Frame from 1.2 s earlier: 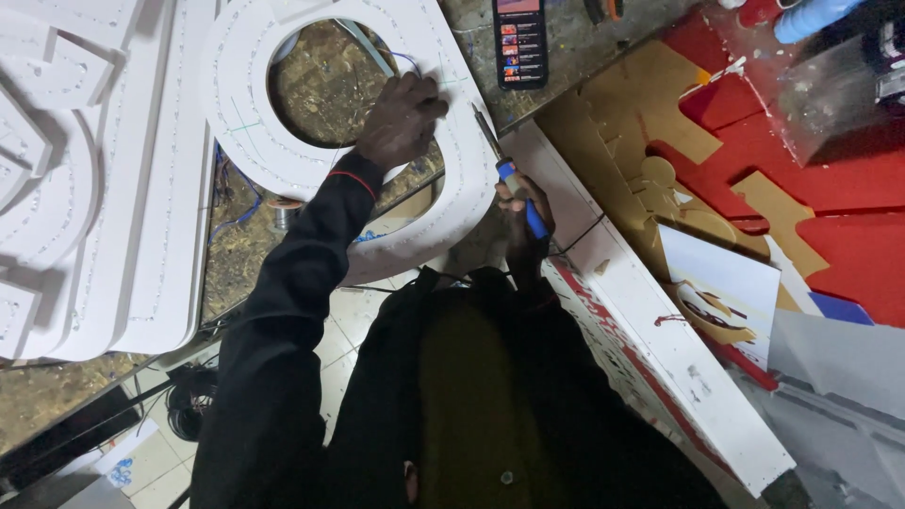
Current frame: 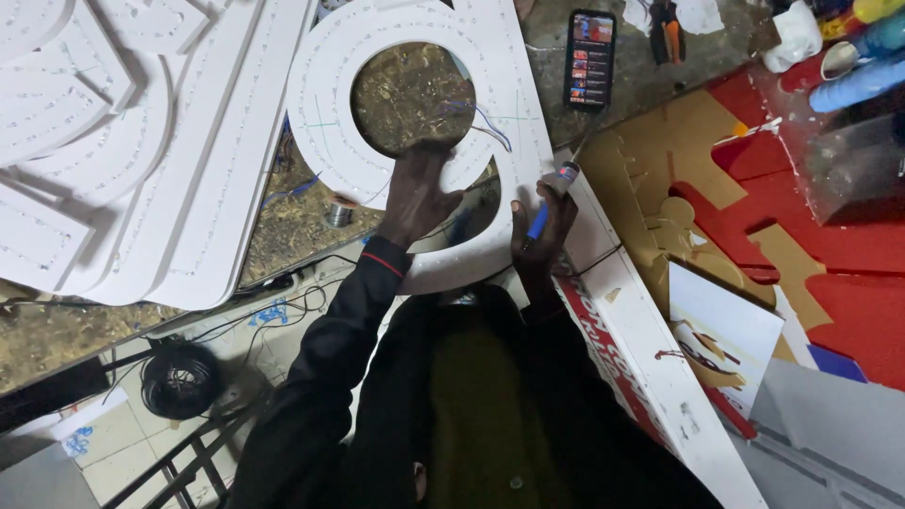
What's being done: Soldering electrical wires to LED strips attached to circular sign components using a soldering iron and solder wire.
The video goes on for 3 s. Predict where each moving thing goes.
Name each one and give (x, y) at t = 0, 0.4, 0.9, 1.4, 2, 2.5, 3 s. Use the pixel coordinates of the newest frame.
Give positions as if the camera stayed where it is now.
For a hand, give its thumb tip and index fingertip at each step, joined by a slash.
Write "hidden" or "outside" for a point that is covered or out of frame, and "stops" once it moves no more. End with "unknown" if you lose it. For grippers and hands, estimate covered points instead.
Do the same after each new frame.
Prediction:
blue-handled soldering iron: (560, 181) (541, 189) (490, 187) (421, 168) (394, 171) (381, 198) (365, 193)
white letter g sign with LED strips: (421, 156) (402, 169) (380, 179) (378, 177) (388, 180) (373, 206) (350, 195)
left hand: (468, 191)/(452, 148) (457, 211)/(435, 176) (415, 220)/(402, 193) (377, 204)/(375, 195) (300, 244)/(296, 229) (233, 247)/(237, 239) (215, 222)/(223, 212)
right hand: (513, 203)/(537, 188) (494, 214)/(515, 201) (437, 225)/(466, 199) (397, 224)/(400, 195) (393, 231)/(388, 203) (389, 262)/(380, 236) (376, 251)/(362, 236)

